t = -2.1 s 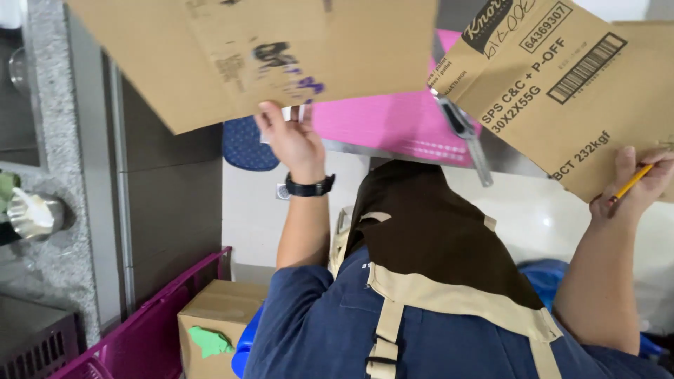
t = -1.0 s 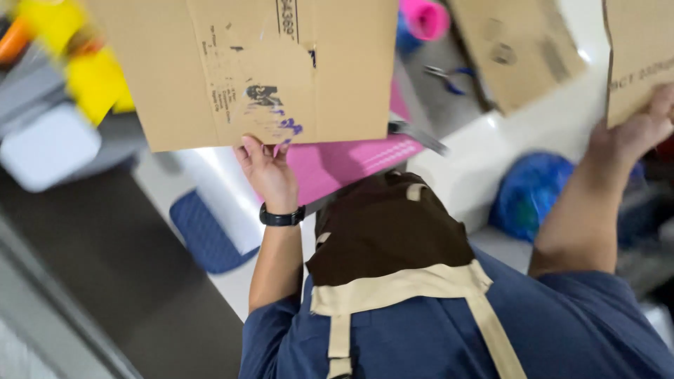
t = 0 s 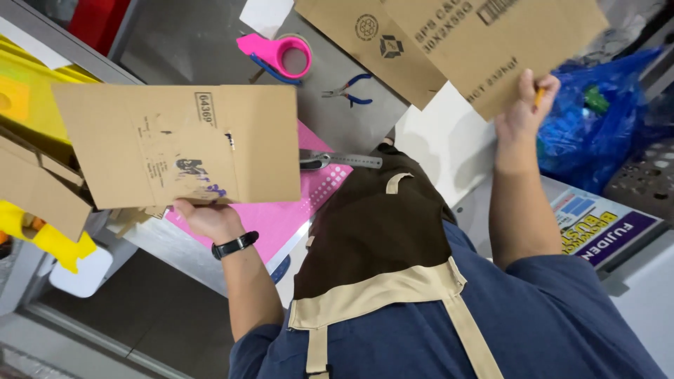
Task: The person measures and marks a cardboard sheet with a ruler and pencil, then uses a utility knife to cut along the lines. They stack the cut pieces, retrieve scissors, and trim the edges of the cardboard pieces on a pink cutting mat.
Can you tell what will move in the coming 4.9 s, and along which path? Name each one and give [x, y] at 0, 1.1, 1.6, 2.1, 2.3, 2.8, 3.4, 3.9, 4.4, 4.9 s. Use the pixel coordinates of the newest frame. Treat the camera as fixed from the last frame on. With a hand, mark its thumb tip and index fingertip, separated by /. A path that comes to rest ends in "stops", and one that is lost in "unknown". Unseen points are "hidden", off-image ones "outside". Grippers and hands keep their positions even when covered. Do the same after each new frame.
cardboard sheet with purple stains: [184, 145] [242, 127] [242, 127] [242, 127] [242, 127] [242, 127] [236, 131] [235, 135] [360, 40] [396, 16]
cardboard sheet printed BCT 232kgf: [500, 42] [517, 41] [540, 51] [520, 49] [492, 48] [394, 39] [393, 39] [393, 39] hidden hidden
Knorr cardboard sheet printed 30 Deals/Case: [369, 42] [407, 12] [403, 13] [134, 80] [123, 130] [131, 192] [125, 230] [131, 257] [150, 176] [210, 138]
yellow pencil: [538, 98] [552, 87] [572, 86] [565, 79] [539, 73] [446, 67] [334, 136] [340, 134] [474, 71] [492, 40]
left hand: [173, 203]/[177, 182] [348, 35]/[342, 55] [314, 54]/[314, 71] [109, 164]/[105, 155] [115, 207]/[107, 206] [129, 253]/[124, 247] [139, 276]/[134, 275] [143, 291]/[139, 287] [150, 221]/[147, 199] [183, 198]/[179, 184]
right hand: [529, 74]/[541, 88] [540, 68]/[548, 82] [559, 63]/[564, 77] [549, 54]/[556, 69] [523, 51]/[534, 65] [435, 59]/[450, 65] [325, 126]/[341, 116] [324, 121]/[338, 116] [455, 33]/[480, 41] [484, 17]/[503, 18]

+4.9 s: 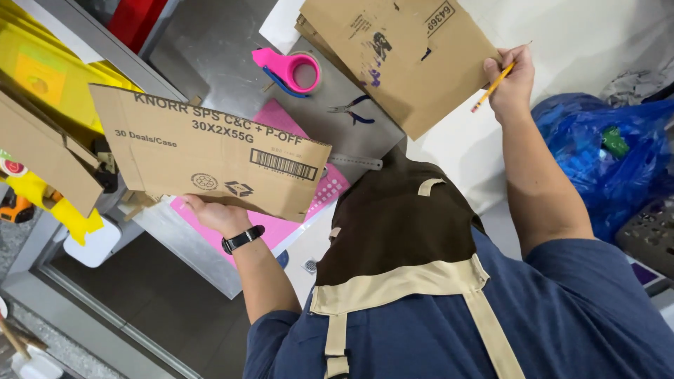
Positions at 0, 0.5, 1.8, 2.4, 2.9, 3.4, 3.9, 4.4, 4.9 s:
cardboard sheet with purple stains: [400, 55] [388, 64] [399, 80] [399, 80] [399, 80] hidden hidden hidden hidden
cardboard sheet printed BCT 232kgf: hidden hidden [471, 33] [452, 52] [437, 66] [403, 66] [366, 66] [325, 66] [327, 95]
Knorr cardboard sheet printed 30 Deals/Case: [211, 153] [268, 145] [291, 126] [298, 119] [252, 137] [371, 88] [385, 78] [397, 85] [483, 92]
yellow pencil: [495, 84] [471, 78] [488, 49] [504, 67] [517, 82] [484, 105] [437, 103] [475, 106] [582, 94]
left hand: [185, 198]/[186, 183] [223, 179]/[233, 161] [234, 161]/[254, 160] [238, 160]/[249, 142] [202, 179]/[212, 166] [308, 88]/[302, 78] [351, 106]/[345, 108] [339, 102]/[335, 103] [311, 133]/[298, 119]
right hand: [489, 62]/[507, 65] [475, 64]/[490, 67] [478, 32]/[494, 35] unknown

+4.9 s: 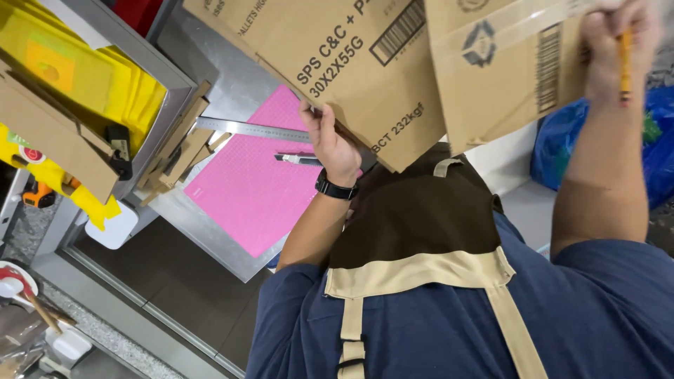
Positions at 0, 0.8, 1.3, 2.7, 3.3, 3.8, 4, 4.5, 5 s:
cardboard sheet printed BCT 232kgf: [342, 68] [295, 67] hidden hidden hidden hidden hidden hidden hidden
Knorr cardboard sheet printed 30 Deals/Case: [511, 63] [411, 76] [411, 56] outside outside outside outside outside hidden
yellow pencil: [625, 63] [509, 72] [490, 68] [463, 8] outside outside outside hidden hidden
left hand: [325, 109]/[312, 94] [329, 106]/[313, 90] [358, 84]/[347, 61] [361, 44]/[334, 41] outside outside outside outside unknown
right hand: [587, 16]/[616, 33] [470, 51]/[500, 46] [465, 36]/[494, 37] outside outside outside outside unknown

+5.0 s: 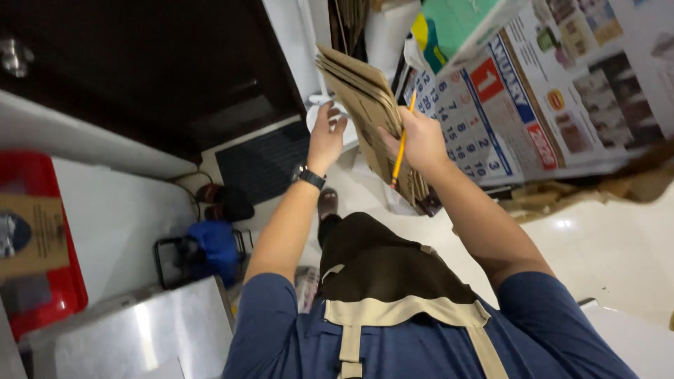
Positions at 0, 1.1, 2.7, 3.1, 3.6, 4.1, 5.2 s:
Knorr cardboard sheet printed 30 Deals/Case: [374, 126] outside outside hidden hidden hidden hidden
yellow pencil: [402, 145] outside outside outside [330, 137] outside outside
right hand: [382, 132]/[394, 122] outside outside outside [290, 136]/[283, 140] outside outside

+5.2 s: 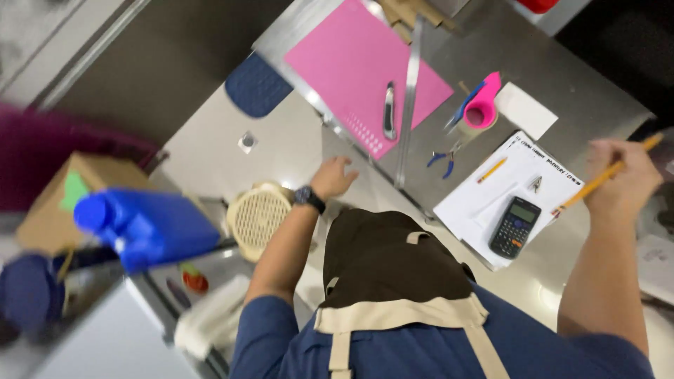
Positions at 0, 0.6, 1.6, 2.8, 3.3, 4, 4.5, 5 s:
yellow pencil: [602, 177] [458, 195] [447, 93] [429, 80] stops
long plain cardboard piece with tab: hidden outside [331, 53] [322, 47] [322, 47] [313, 6] outside outside
bundle of cardboard strips: [413, 13] [413, 13] [413, 13] [413, 13] [413, 13] [413, 13] [413, 13] [389, 15]
left hand: [358, 170]/[353, 161] outside [264, 57]/[267, 58] [281, 0]/outside [281, 3]/outside [310, 38]/[323, 13] [326, 52]/[345, 18] [362, 16]/outside
right hand: [604, 145]/[596, 147] [478, 174]/[483, 174] [447, 94]/[450, 89] unknown

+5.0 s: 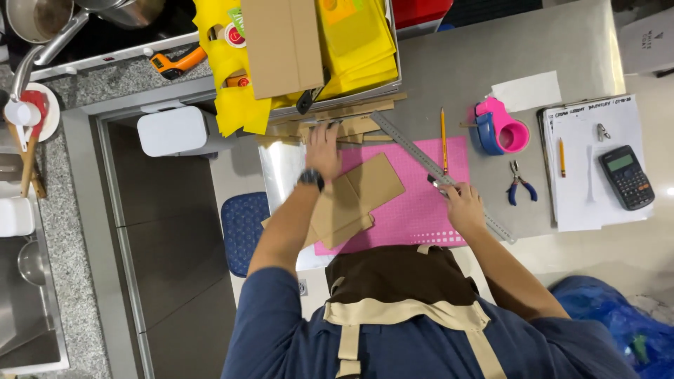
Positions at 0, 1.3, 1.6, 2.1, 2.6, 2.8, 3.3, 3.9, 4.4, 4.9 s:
bundle of cardboard strips: [337, 121] [317, 151] [327, 133] [355, 146] [371, 159] [366, 158] [342, 161] [350, 170] [346, 194] [330, 192]
black and silver utility knife: [440, 186] [449, 178] [460, 193] stops
left hand: [341, 155]/[337, 125] [300, 182]/[290, 168] [328, 178]/[334, 155] [375, 164]/[372, 151] [388, 180]/[380, 168] [382, 182]/[369, 166] [366, 183]/[355, 175] [372, 181]/[364, 178] [362, 190]/[357, 194] [341, 199]/[334, 198]
right hand: [445, 197]/[442, 188] [452, 193]/[448, 176] [390, 196]/[397, 172] [362, 175]/[372, 155] [376, 177]/[380, 163] [377, 177]/[380, 164] [363, 186]/[360, 173] [376, 186]/[373, 180] [380, 179]/[380, 172] [366, 192]/[367, 177]

